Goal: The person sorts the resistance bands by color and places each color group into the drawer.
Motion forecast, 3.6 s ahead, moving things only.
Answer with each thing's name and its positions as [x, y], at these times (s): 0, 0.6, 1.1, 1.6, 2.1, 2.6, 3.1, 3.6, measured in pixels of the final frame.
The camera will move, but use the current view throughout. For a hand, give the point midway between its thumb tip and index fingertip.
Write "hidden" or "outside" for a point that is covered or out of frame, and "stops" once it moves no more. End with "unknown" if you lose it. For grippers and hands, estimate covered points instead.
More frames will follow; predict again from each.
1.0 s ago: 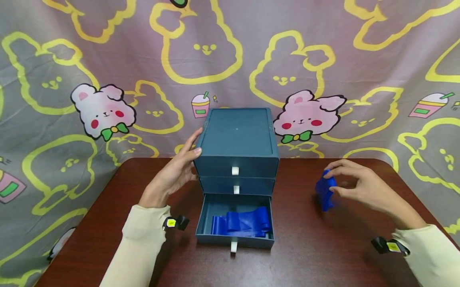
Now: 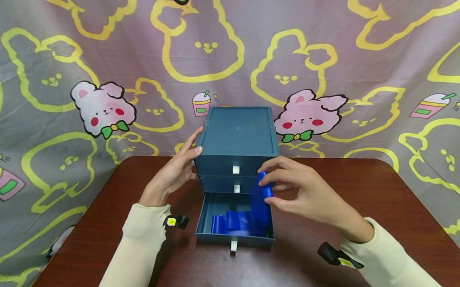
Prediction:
blue resistance band: [262, 203] [218, 211] [219, 218] [231, 221] [236, 223] [239, 221] stops
right hand: [263, 196] [212, 207] [221, 214] [248, 226] [252, 231] [244, 240] [233, 252] [228, 250]

